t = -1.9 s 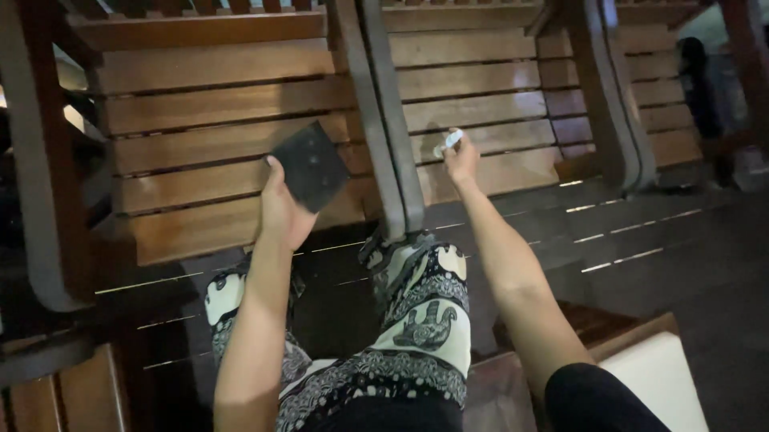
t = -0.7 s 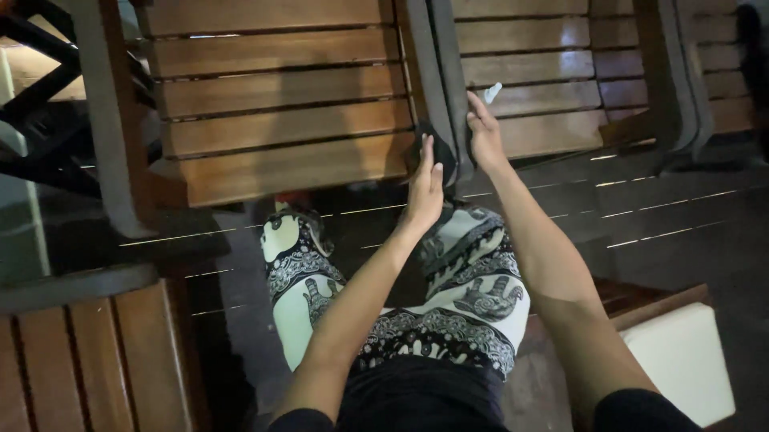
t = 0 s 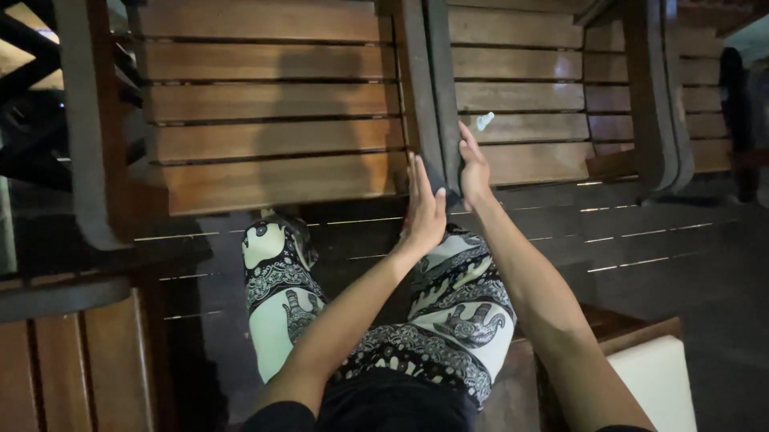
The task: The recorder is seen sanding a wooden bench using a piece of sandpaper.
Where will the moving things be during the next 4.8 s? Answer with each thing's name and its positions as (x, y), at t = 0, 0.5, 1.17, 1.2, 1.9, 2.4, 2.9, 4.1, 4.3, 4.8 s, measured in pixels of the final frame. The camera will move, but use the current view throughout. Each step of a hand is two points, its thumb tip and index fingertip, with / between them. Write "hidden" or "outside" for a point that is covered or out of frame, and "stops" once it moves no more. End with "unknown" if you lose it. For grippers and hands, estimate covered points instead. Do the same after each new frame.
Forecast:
dark square of sandpaper: (435, 184) (414, 41) (417, 137) (420, 154) (405, 40) (417, 66) (431, 181) (420, 131) (422, 194) (419, 82)
left hand: (441, 184)/(415, 152) (422, 43)/(394, 16) (424, 140)/(400, 108) (425, 153)/(402, 120) (421, 40)/(394, 7) (423, 74)/(415, 27) (440, 188)/(423, 152) (425, 131)/(401, 99) (432, 195)/(411, 157) (421, 77)/(395, 57)
right hand: (462, 142)/(456, 121) (458, 156)/(454, 140) (451, 145)/(446, 130) (452, 146)/(446, 129) (455, 164)/(450, 148) (458, 152)/(455, 138) (455, 118)/(455, 96) (449, 102)/(450, 89) (447, 90)/(442, 74) (455, 104)/(447, 90)

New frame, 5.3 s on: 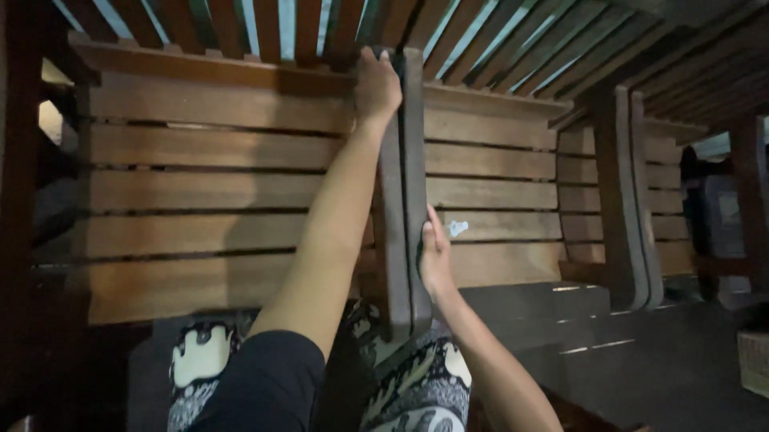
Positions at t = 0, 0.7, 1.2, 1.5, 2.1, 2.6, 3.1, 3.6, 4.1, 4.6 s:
dark square of sandpaper: (382, 62) (385, 311) (380, 146) (370, 59) (384, 268) (389, 247) (376, 79) (381, 174) (396, 301) (396, 179)
left hand: (385, 55)/(372, 52) (388, 312)/(359, 277) (384, 145)/(356, 122) (370, 56)/(358, 49) (386, 270)/(359, 240) (394, 247)/(366, 217) (379, 76)/(357, 58) (389, 174)/(371, 139) (400, 304)/(374, 271) (401, 179)/(373, 147)
right hand: (430, 224)/(428, 205) (411, 208)/(403, 182) (418, 226)/(413, 206) (416, 230)/(412, 211) (418, 211)/(408, 190) (424, 223)/(411, 203) (423, 241)/(414, 226) (425, 232)/(417, 219) (426, 227)/(410, 210) (430, 249)/(419, 230)

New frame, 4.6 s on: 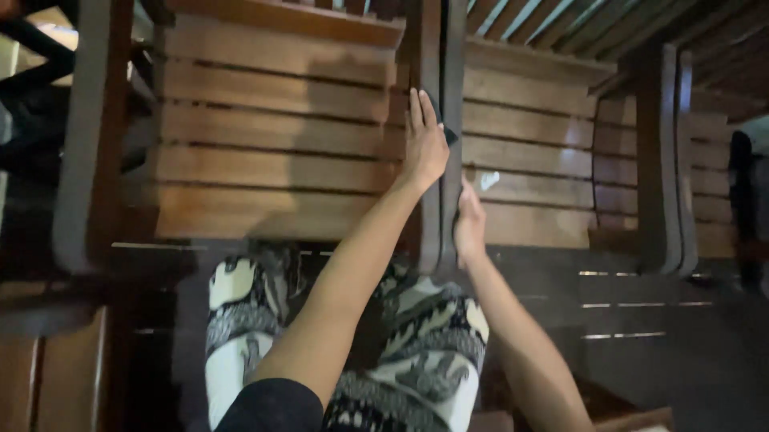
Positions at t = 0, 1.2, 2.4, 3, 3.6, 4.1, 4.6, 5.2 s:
dark square of sandpaper: (437, 124) (422, 247) (412, 45) (412, 236) (422, 171) (418, 18) (423, 109) (417, 224)
left hand: (442, 124)/(419, 90) (430, 245)/(419, 206) (418, 36)/(397, 25) (427, 255)/(415, 216) (431, 168)/(412, 131) (434, 45)/outside (430, 121)/(432, 83) (430, 242)/(422, 205)
right hand: (466, 190)/(456, 175) (463, 187)/(447, 174) (457, 200)/(451, 183) (457, 175)/(444, 163) (460, 148)/(453, 133) (462, 159)/(453, 149) (465, 166)/(458, 158) (468, 201)/(458, 184)

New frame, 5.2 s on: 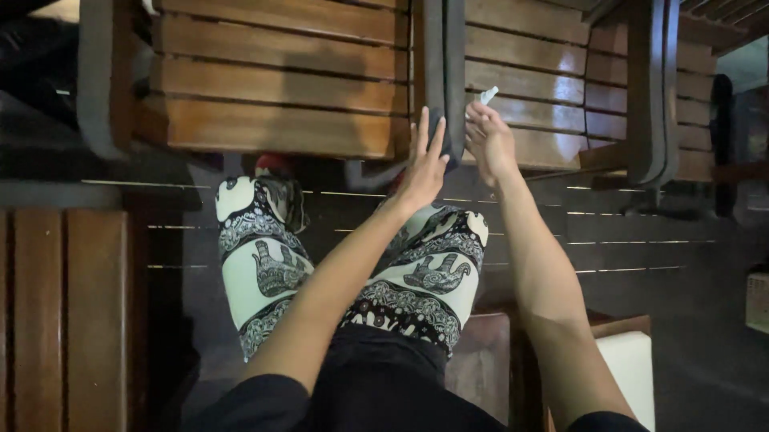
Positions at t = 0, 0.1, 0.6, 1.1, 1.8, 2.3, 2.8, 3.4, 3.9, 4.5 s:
dark square of sandpaper: (436, 137) (443, 142) (440, 132) (425, 67) (444, 109) (450, 2) outside outside (450, 91) (452, 123)
left hand: (448, 155)/(442, 117) (449, 151)/(433, 114) (444, 126)/(425, 99) (430, 63)/(419, 44) (454, 122)/(431, 83) (456, 11)/outside outside outside (465, 125)/(464, 88) (468, 138)/(440, 115)
right hand: (486, 117)/(476, 102) (481, 118)/(473, 101) (475, 105)/(476, 81) (475, 92)/(476, 74) (483, 90)/(475, 74) (482, 99)/(471, 96) (481, 103)/(473, 98) (483, 96)/(476, 91) (503, 97)/(487, 89) (502, 67)/(489, 55)

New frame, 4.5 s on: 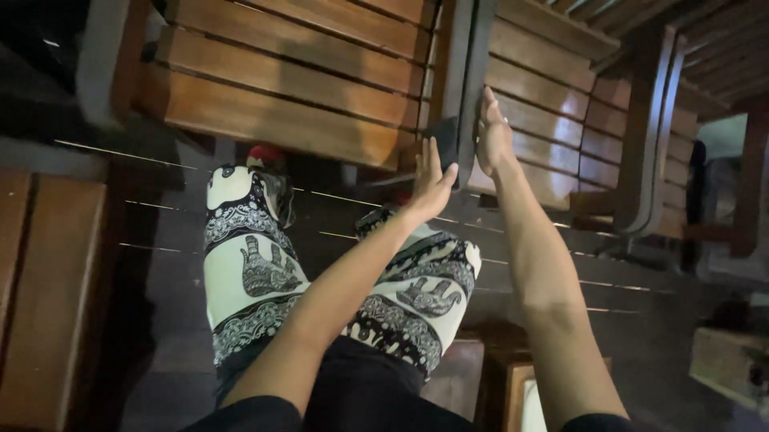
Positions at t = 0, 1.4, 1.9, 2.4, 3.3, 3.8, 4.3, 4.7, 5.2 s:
dark square of sandpaper: (442, 146) (453, 126) outside (450, 29) (461, 12) outside outside (441, 67) (451, 68)
left hand: (456, 163)/(432, 136) (451, 149)/(438, 110) outside (452, 38)/(442, 9) (457, 20)/outside (459, 16)/outside outside (444, 74)/(434, 44) (443, 81)/(432, 42)
right hand: (497, 99)/(485, 85) (487, 92)/(483, 78) (481, 93)/(482, 83) (478, 96)/(477, 85) (476, 97)/(482, 63) (474, 87)/(479, 52) (483, 77)/(488, 51) (476, 77)/(481, 50) (473, 93)/(477, 76)

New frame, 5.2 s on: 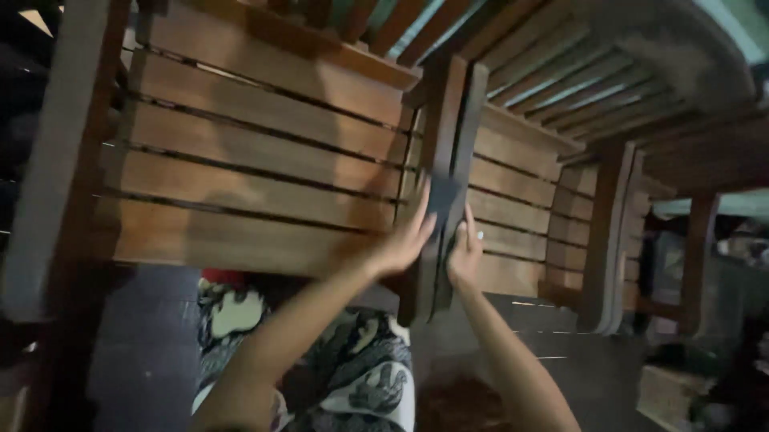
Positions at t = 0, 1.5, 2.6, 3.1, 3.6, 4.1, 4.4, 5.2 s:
dark square of sandpaper: (441, 198) (462, 100) (448, 253) (450, 257) (410, 238) (424, 227) (439, 194) (441, 106)
left hand: (433, 210)/(422, 172) (456, 128)/(465, 94) (433, 272)/(459, 261) (440, 277)/(455, 248) (112, 117)/(62, 43) (119, 126)/(94, 72) (125, 127)/(106, 86) (383, 200)/(382, 173)
right hand: (461, 218)/(464, 198) (461, 241)/(462, 225) (501, 293)/(508, 279) (463, 270)/(481, 248) (400, 246)/(422, 214) (411, 239)/(431, 208) (427, 206)/(445, 175) (440, 132)/(452, 118)

